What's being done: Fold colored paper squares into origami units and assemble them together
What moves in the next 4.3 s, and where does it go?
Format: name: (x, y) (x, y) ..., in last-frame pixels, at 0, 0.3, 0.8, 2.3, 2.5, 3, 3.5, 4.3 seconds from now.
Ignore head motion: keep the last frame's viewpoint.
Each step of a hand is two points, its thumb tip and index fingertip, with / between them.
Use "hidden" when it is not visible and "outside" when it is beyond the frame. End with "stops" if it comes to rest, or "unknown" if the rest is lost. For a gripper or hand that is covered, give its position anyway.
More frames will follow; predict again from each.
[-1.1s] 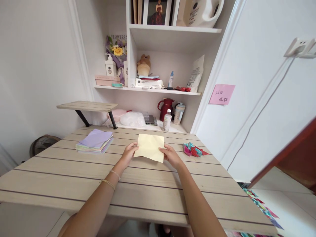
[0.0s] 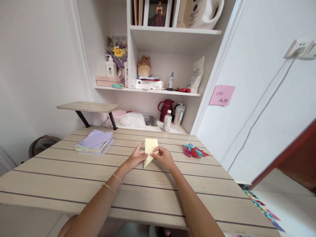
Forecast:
yellow origami paper: (151, 149) (152, 148) (148, 146) (150, 156) (150, 156) (151, 155) (152, 156) (147, 156)
left hand: (148, 155)/(145, 144) (150, 159)/(151, 156) (143, 148)/(148, 150) (150, 159)/(146, 143) (150, 159)/(146, 144) (149, 157)/(146, 144) (149, 158)/(152, 151) (143, 156)/(147, 148)
right hand: (152, 156)/(153, 153) (156, 150)/(160, 142) (155, 151)/(153, 153) (152, 154)/(152, 149) (152, 154)/(152, 148) (152, 155)/(151, 147) (153, 157)/(152, 149) (152, 156)/(148, 149)

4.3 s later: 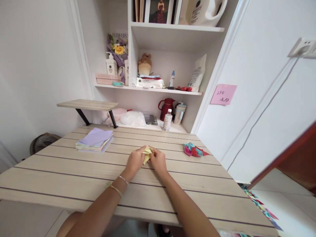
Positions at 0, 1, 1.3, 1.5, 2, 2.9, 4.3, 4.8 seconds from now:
left hand: (143, 154)/(147, 146) (147, 152)/(146, 149) (147, 154)/(147, 148) (148, 159)/(148, 147) (144, 149)/(144, 146) (145, 148)/(147, 150) (149, 157)/(150, 158) (149, 156)/(149, 157)
right hand: (152, 154)/(148, 148) (156, 149)/(156, 148) (156, 151)/(155, 150) (156, 151)/(154, 149) (152, 157)/(150, 147) (153, 154)/(150, 151) (153, 151)/(149, 150) (153, 155)/(152, 151)

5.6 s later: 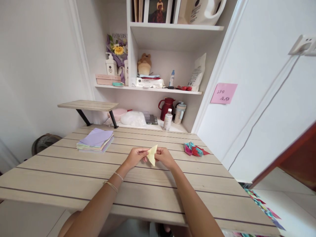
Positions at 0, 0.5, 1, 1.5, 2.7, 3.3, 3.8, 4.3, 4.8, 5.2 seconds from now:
yellow origami paper: (152, 155) (152, 155) (154, 152) (149, 155) (147, 151) (146, 155) (149, 154) (148, 154) stops
left hand: (149, 154)/(151, 152) (147, 149)/(145, 151) (153, 159)/(153, 157) (149, 154)/(150, 149) (145, 154)/(149, 152) (144, 154)/(146, 157) (149, 153)/(148, 149) (148, 154)/(147, 151) (146, 150)/(145, 148) (146, 150)/(147, 148)
right hand: (153, 156)/(149, 155) (156, 153)/(155, 155) (156, 152)/(155, 157) (152, 154)/(148, 152) (148, 153)/(151, 144) (148, 153)/(147, 151) (154, 154)/(148, 149) (152, 154)/(148, 148) (150, 159)/(147, 149) (152, 156)/(149, 152)

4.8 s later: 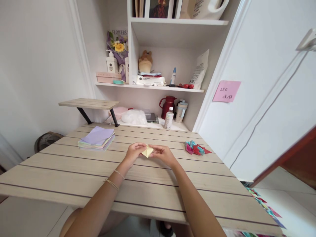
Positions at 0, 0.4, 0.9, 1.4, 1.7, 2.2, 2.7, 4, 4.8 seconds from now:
yellow origami paper: (147, 151) (148, 152) (151, 152) (149, 145) (150, 142) (149, 145) (149, 154) (150, 150) (150, 153)
right hand: (151, 157)/(149, 148) (153, 154)/(151, 150) (155, 148)/(155, 144) (152, 149)/(153, 145) (153, 147)/(153, 150) (155, 146)/(153, 147) (152, 150)/(152, 149) (155, 150)/(152, 149) (152, 151)/(151, 151)

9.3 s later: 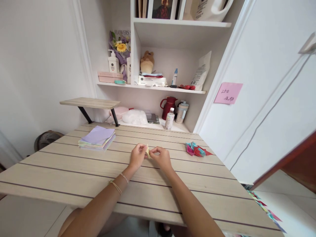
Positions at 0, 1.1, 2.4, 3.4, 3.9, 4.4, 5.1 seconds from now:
yellow origami paper: (147, 151) (150, 149) (193, 144) (184, 147) stops
lavender paper square: (98, 136) (98, 136) (99, 134) (99, 134) (151, 145) (152, 138) (151, 144)
left hand: (148, 148)/(146, 149) (150, 149)/(149, 148) (110, 142)/(103, 138) (102, 140)/(100, 141) (144, 143)/(143, 143) (142, 143)/(141, 144) (145, 150)/(145, 141)
right hand: (151, 153)/(151, 154) (153, 150)/(154, 148) (199, 148)/(196, 147) (177, 141)/(175, 140) (157, 149)/(155, 142) (161, 145)/(160, 146) (161, 152)/(159, 147)

